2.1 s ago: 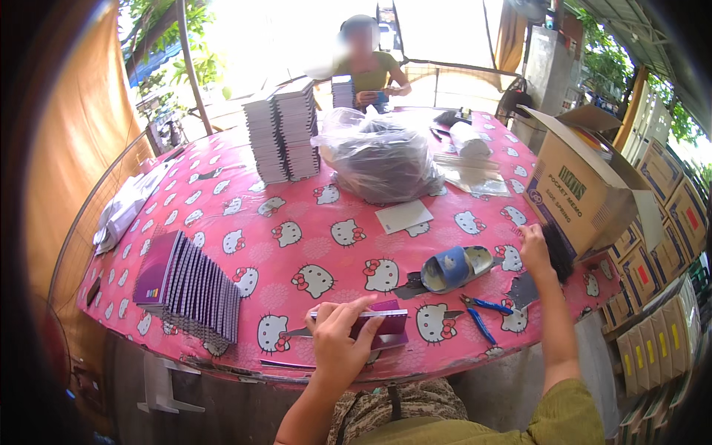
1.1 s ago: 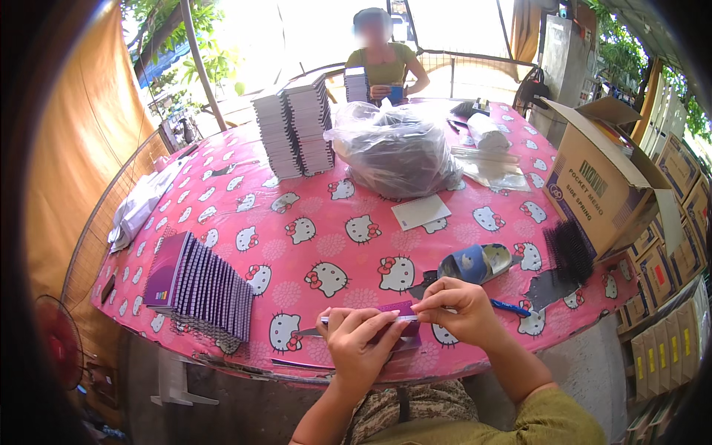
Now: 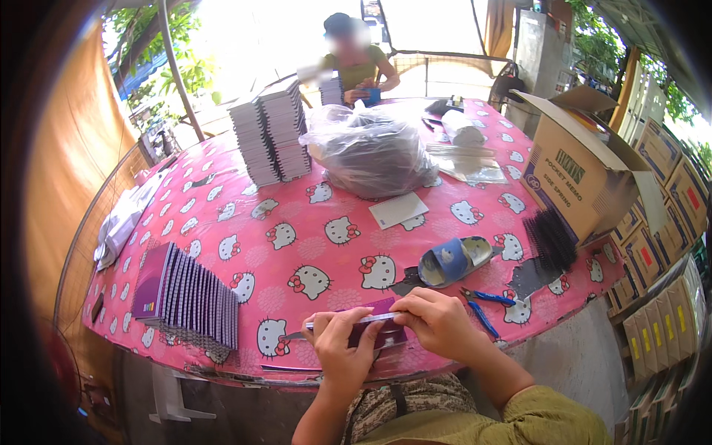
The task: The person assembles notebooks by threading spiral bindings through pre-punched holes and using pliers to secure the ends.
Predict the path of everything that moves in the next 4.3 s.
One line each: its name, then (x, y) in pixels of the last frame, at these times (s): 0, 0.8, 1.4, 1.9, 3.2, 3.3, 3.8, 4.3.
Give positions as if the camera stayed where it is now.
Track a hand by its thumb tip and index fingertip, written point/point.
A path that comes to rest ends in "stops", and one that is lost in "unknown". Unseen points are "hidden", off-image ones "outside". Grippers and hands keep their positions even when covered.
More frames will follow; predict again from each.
blue slide sandal: (455, 261) (455, 261) (453, 255) (455, 272) (409, 242) (418, 260) (426, 262) (426, 262)
blue-handled pliers: (481, 305) (481, 305) (481, 305) (481, 305) (481, 305) (481, 305) (455, 327) (415, 377)
purple pocket notebook: (356, 327) (357, 329) (361, 330) (368, 325) (366, 318) (366, 318) (370, 321) (374, 325)
black spiral coil: (412, 314) (400, 315) (426, 314) (419, 315) (369, 308) (368, 309) (391, 320) (398, 324)
left hand: (378, 324)/(368, 313) (372, 324)/(367, 323) (383, 329)/(367, 317) (385, 325)/(371, 307) (336, 327)/(322, 309) (338, 321)/(324, 309) (388, 349)/(376, 343) (383, 354)/(380, 354)
right hand: (396, 319)/(401, 309) (388, 316)/(394, 314) (473, 267)/(470, 242) (436, 288)/(422, 263) (430, 258)/(431, 236) (443, 272)/(448, 245) (456, 344)/(459, 318) (418, 376)/(409, 371)

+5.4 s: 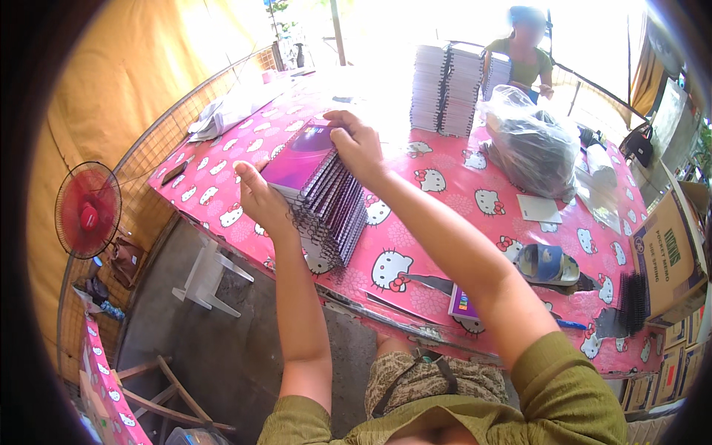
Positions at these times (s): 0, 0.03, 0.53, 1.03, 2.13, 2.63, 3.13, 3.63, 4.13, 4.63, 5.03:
purple pocket notebook: (467, 304) (467, 304) (467, 304) (490, 296) (502, 289) (514, 292) (517, 289) (510, 292) (506, 294) (501, 295) (501, 298)
black spiral coil: (318, 176) (317, 176) (326, 162) stops
black spiral coil: hidden hidden hidden hidden hidden hidden (622, 277) (543, 305) (535, 311) (526, 309) (528, 308)
left hand: (233, 165)/(264, 163) (232, 165)/(267, 163) (252, 372)/(298, 314) outside (560, 365)/(576, 320) (517, 298)/(529, 280) (524, 291)/(523, 283) (525, 301)/(524, 289) (523, 301)/(522, 289) (511, 301)/(516, 295) (512, 306)/(519, 299)
right hand: (328, 129)/(326, 120) (328, 127)/(325, 119) (499, 223)/(516, 184) (504, 299)/(517, 282) (508, 304)/(523, 295) (613, 274)/(621, 275) (625, 275)/(625, 273) (550, 304)/(555, 290) (550, 307)/(543, 293) (530, 302)/(540, 297) (529, 304)/(536, 302)

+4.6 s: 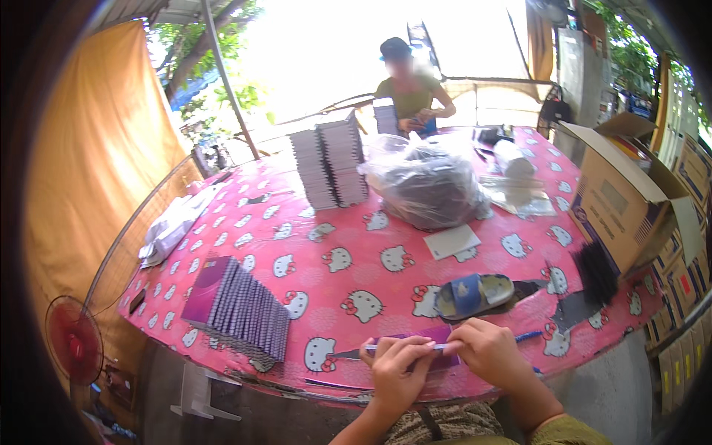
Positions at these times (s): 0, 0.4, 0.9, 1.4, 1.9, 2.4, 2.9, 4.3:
blue slide sandal: (474, 296) (474, 296) (474, 296) (528, 294) (474, 314) (432, 307) (467, 300) (467, 300)
purple pocket notebook: (412, 353) (419, 352) (417, 357) (420, 354) (422, 353) (427, 352) (427, 340) (203, 286)
black spiral coil: (462, 346) (460, 347) (462, 349) (466, 349) (433, 343) (437, 344) (424, 333) (218, 289)
left hand: (430, 352)/(428, 347) (434, 355)/(435, 348) (431, 359)/(431, 352) (447, 354)/(437, 343) (413, 346)/(402, 326) (392, 348)/(383, 330) (401, 347)/(388, 334) (169, 286)/(167, 298)
right hand: (446, 348)/(456, 340) (447, 349)/(454, 345) (466, 327)/(469, 318) (490, 315)/(492, 291) (468, 321)/(469, 303) (446, 316)/(444, 298) (503, 334)/(510, 295) (513, 344)/(524, 327)

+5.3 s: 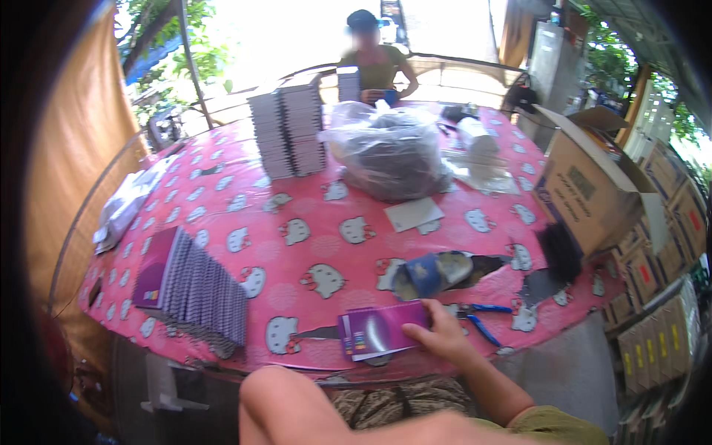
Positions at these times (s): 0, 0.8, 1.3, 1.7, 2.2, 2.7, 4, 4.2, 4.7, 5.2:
purple pocket notebook: (386, 328) (392, 326) (557, 362) hidden (460, 343) (388, 324) (395, 339) (392, 337) (404, 327) (397, 322)
black spiral coil: hidden hidden hidden hidden hidden (505, 250) (446, 308) (453, 303) (449, 306) (439, 309)
left hand: (411, 399)/(546, 369) (385, 335)/(372, 297) (482, 397)/(482, 350) outside (418, 343)/(383, 320) (390, 325)/(388, 315) (424, 321)/(413, 313) (428, 319)/(417, 312) (419, 314)/(409, 303) (412, 319)/(407, 303)
right hand: (402, 328)/(419, 302) (399, 332)/(411, 317) (519, 374)/(553, 342) unknown

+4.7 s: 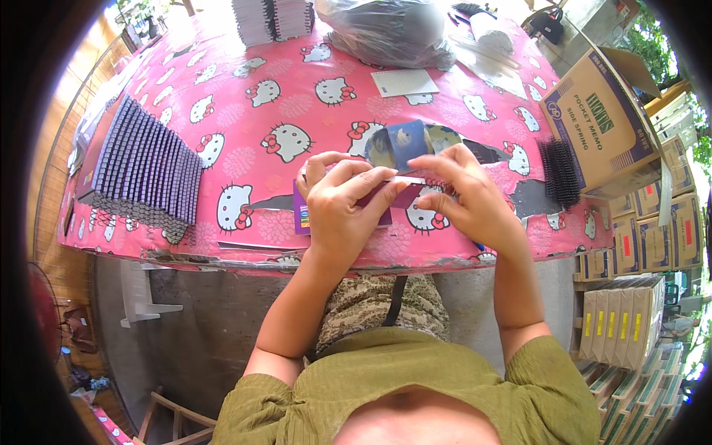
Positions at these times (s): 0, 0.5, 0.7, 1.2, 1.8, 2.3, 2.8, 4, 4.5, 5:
blue slide sandal: (412, 146) (412, 146) (412, 146) (418, 148) (441, 159) (380, 138) (416, 142) stops
blue-handled pliers: (481, 247) (481, 247) (481, 247) (481, 247) (481, 247) (481, 247) (481, 247) (422, 219) (468, 207) (468, 207)
purple pocket notebook: (373, 190) (361, 189) (363, 191) (355, 199) (357, 194) (368, 198) (369, 187) (332, 179) hidden (76, 118)
black spiral coil: (436, 184) (423, 185) (420, 188) (411, 192) (392, 191) (375, 185) (374, 176) (350, 177) hidden (96, 125)
left hand: (397, 186)/(386, 171) (388, 192)/(384, 170) (387, 191)/(378, 178) (369, 198)/(364, 172) (379, 197)/(354, 170) (329, 191)/(314, 165) (332, 189)/(318, 168) (333, 207)/(323, 199) unknown
right hand: (429, 183)/(427, 165) (411, 191)/(419, 174) (405, 191)/(418, 181) (447, 154)/(446, 127) (429, 170)/(421, 142) (403, 159)/(393, 133) (451, 180)/(469, 142) (430, 227)/(427, 210) (464, 140)/(474, 102) (94, 93)/(108, 62)

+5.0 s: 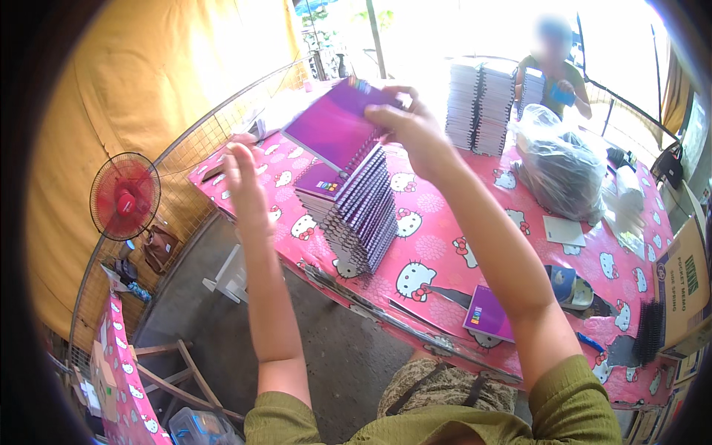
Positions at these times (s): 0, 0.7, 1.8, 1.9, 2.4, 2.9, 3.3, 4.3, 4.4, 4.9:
blue slide sandal: (567, 288) (567, 288) (567, 288) (567, 288) (567, 288) (567, 288) (567, 288) (564, 304) (591, 310) (539, 279)
purple pocket notebook: (339, 125) (343, 162) stops
purple pocket notebook: (492, 315) (492, 315) (496, 312) (489, 309) (497, 308) (502, 305) (497, 306) (505, 306) (509, 309) (514, 313)
black spiral coil: (365, 150) (361, 181) (365, 172) stops
black spiral coil: hidden hidden hidden hidden (570, 317) (560, 316) (555, 318) (551, 321) (551, 320) (534, 308)
left hand: (243, 143)/(254, 132) (279, 163)/(295, 164) (515, 315)/(511, 290) (509, 309)/(510, 282) (524, 312)/(527, 297) (525, 306)/(527, 296) (521, 311)/(525, 298) (534, 319)/(526, 300) (536, 317)/(528, 298) (504, 295)/(499, 266)
right hand: (367, 121)/(377, 100) (374, 140)/(392, 112) (653, 314)/(655, 312) (648, 314)/(650, 307) (556, 329)/(563, 311) (554, 319)/(557, 309) (543, 315)/(552, 308) (570, 310)/(575, 295) (570, 314)/(574, 298) (555, 297)/(553, 275)

